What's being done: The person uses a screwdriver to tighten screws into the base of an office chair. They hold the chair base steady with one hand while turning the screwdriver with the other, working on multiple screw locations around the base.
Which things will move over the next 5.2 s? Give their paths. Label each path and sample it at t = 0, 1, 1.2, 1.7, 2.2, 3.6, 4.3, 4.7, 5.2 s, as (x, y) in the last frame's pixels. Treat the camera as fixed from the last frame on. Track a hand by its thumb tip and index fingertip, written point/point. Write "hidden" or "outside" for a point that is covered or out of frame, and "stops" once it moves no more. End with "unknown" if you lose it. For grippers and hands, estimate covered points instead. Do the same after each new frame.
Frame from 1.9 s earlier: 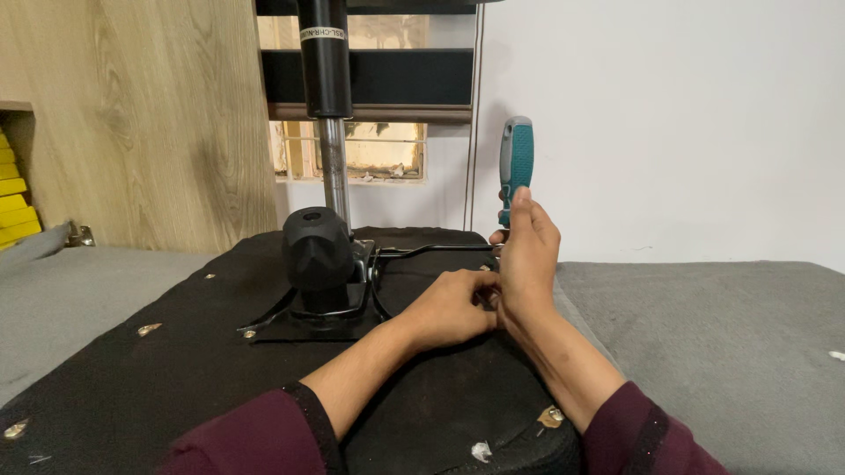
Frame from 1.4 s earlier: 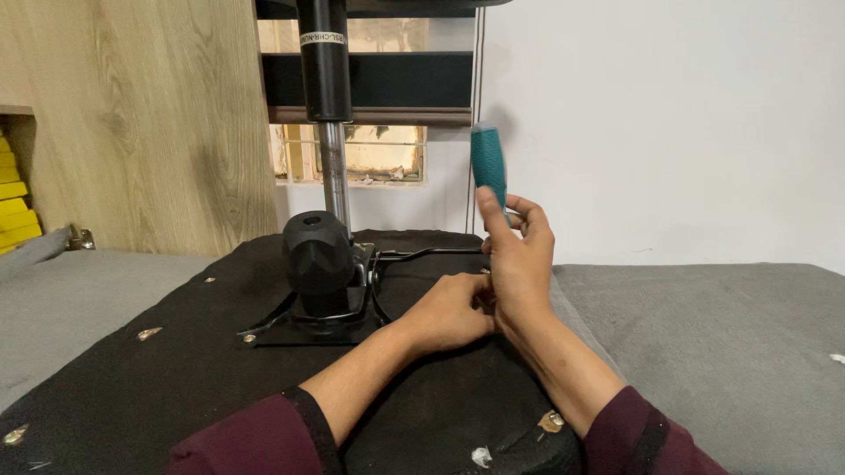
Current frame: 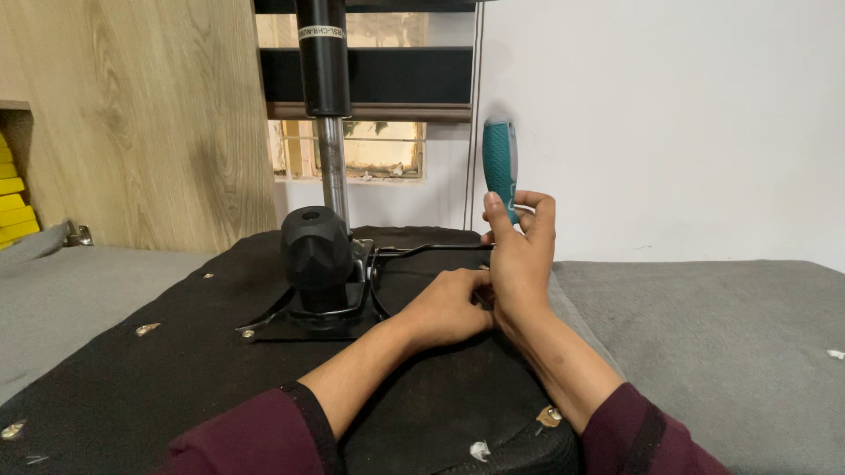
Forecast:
teal and grey screwdriver: (504, 189) (523, 187) (523, 186) (512, 185) (501, 189) (506, 195) (512, 188) (508, 185) (496, 190)
left hand: (499, 316)/(496, 301) (502, 318)/(500, 298) (504, 317)/(503, 295) (496, 286)/(507, 278) (498, 287)/(514, 275) (491, 282)/(499, 275) (492, 288)/(504, 281) (487, 286)/(500, 289) (500, 292)/(522, 274)
right hand: (489, 198)/(506, 200) (528, 191)/(503, 196) (534, 196)/(521, 193) (525, 187)/(513, 193) (512, 182)/(503, 186) (484, 194)/(508, 190) (487, 192)/(496, 197) (501, 187)/(492, 202) (484, 195)/(496, 189)

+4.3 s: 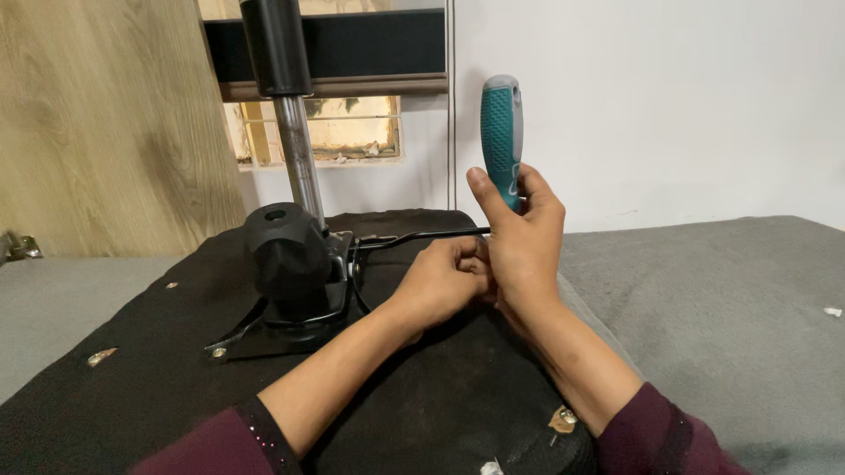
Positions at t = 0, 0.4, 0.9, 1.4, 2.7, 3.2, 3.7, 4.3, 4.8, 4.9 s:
teal and grey screwdriver: (503, 169) (498, 166) (485, 172) (496, 169) (505, 163) (488, 172) (503, 167) (494, 168) stops
left hand: (486, 281)/(499, 270) (480, 278)/(495, 280) (496, 284)/(517, 262) (500, 275)/(520, 262) (488, 275)/(503, 270) (489, 273)/(500, 268) (482, 273)/(499, 271) (481, 273)/(497, 272) (476, 279)/(490, 269) (486, 282)/(510, 266)
right hand: (476, 176)/(485, 180) (491, 169)/(481, 186) (473, 180)/(485, 171) (482, 176)/(488, 175) (496, 168)/(491, 183) (493, 165)/(476, 177) (493, 168)/(489, 172) (480, 168)/(481, 179) (479, 172)/(491, 173) (495, 162)/(484, 175)

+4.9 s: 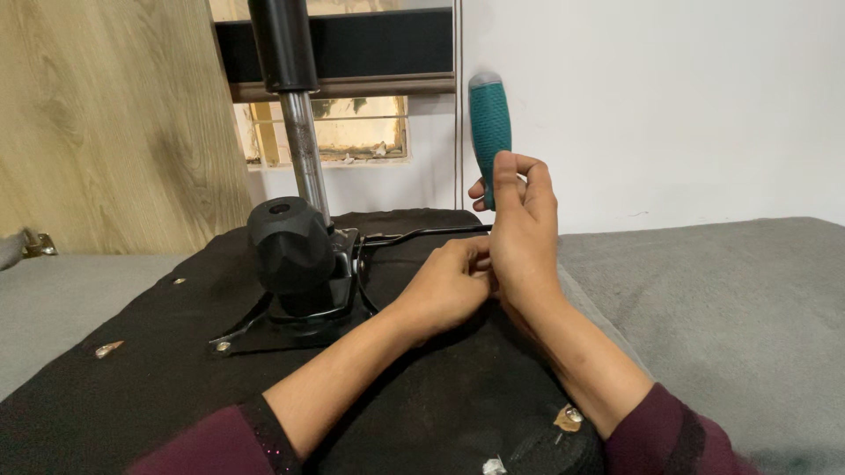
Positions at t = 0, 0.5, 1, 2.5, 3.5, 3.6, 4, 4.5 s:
teal and grey screwdriver: (494, 161) (510, 174) stops
left hand: (491, 276)/(516, 260) (520, 280)/(526, 274) (522, 281)/(522, 266) (521, 299)/(515, 277) (515, 307)/(516, 278) stops
right hand: (500, 152)/(490, 167) (499, 114)/(510, 96) (520, 73)/(518, 69) (519, 62)/(506, 62) (554, 70)/(513, 77) (525, 67)/(516, 69) (508, 69)/(498, 71) (509, 68)/(506, 61)

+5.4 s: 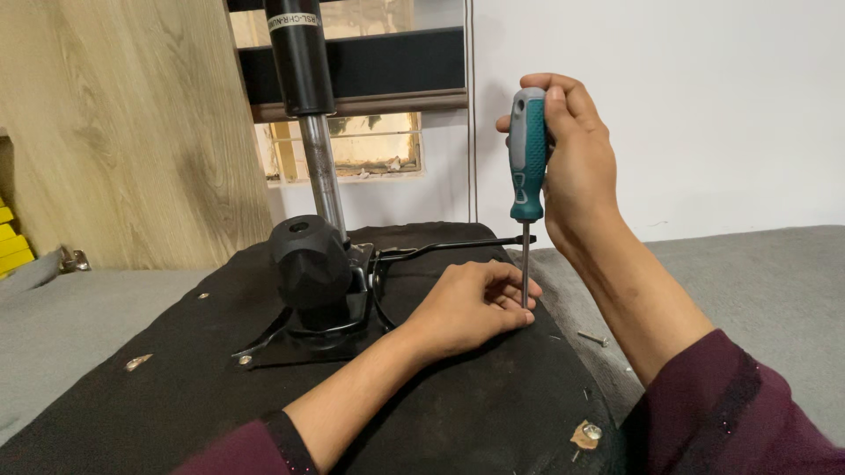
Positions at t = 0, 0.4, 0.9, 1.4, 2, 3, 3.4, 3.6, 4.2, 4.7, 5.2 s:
right hand: (552, 90)/(521, 87) (553, 88)/(527, 88) (545, 94)/(529, 78) (548, 101)/(534, 82) (565, 82)/(533, 85) (551, 76)/(533, 79) (541, 78)/(528, 90) (516, 87)/(506, 90) (548, 80)/(514, 85) (551, 76)/(520, 89) (546, 83)/(514, 92)

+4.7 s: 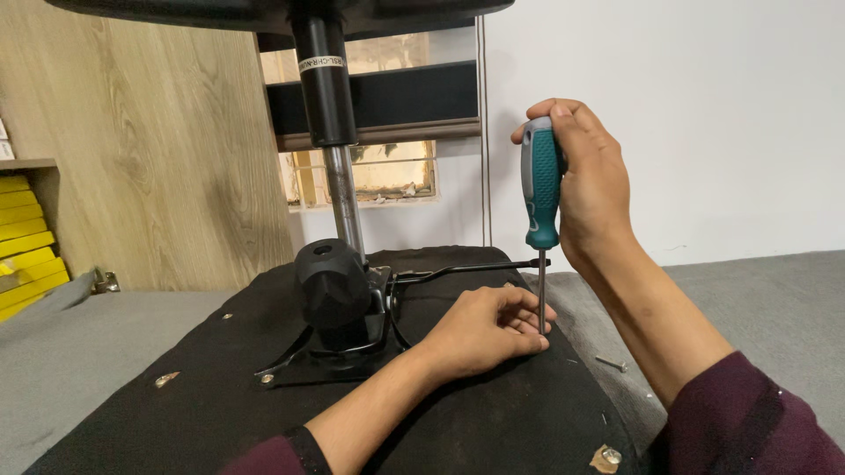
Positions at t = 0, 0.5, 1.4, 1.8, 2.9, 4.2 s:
right hand: (560, 110)/(531, 122) (555, 116)/(526, 124) (523, 119)/(520, 125) (516, 127)/(522, 118) (562, 122)/(532, 117) (581, 105)/(543, 125)

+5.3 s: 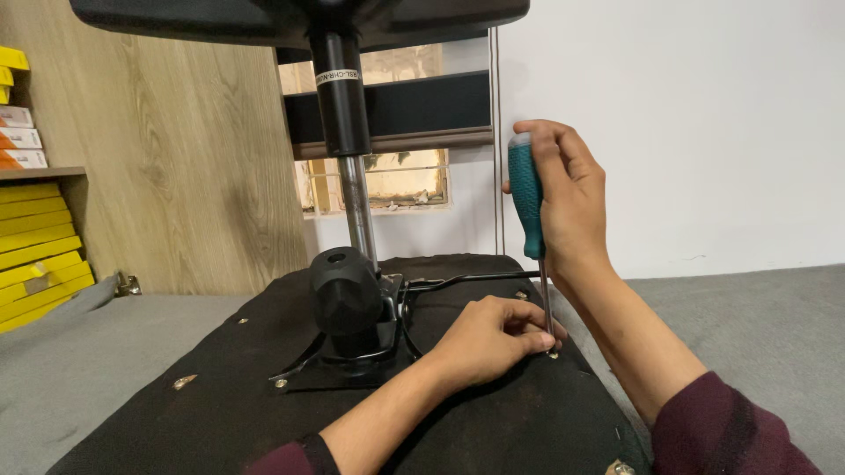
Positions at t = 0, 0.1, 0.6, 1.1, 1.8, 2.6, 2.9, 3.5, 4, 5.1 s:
left hand: (551, 341)/(559, 334) (550, 340)/(553, 334) (551, 340)/(538, 339) (560, 337)/(542, 339) (559, 328)/(538, 328) (553, 319)/(562, 318) (558, 326)/(539, 329) (550, 315)/(558, 323) (556, 320)/(551, 318) (557, 318)/(561, 321)
right hand: (533, 128)/(515, 129) (503, 156)/(522, 130) (526, 225)/(526, 206) (558, 248)/(525, 234) (544, 269)/(533, 259) (545, 263)/(524, 269) (545, 267)/(537, 270) (549, 263)/(528, 273) (547, 266)/(534, 278) (545, 265)/(532, 271)

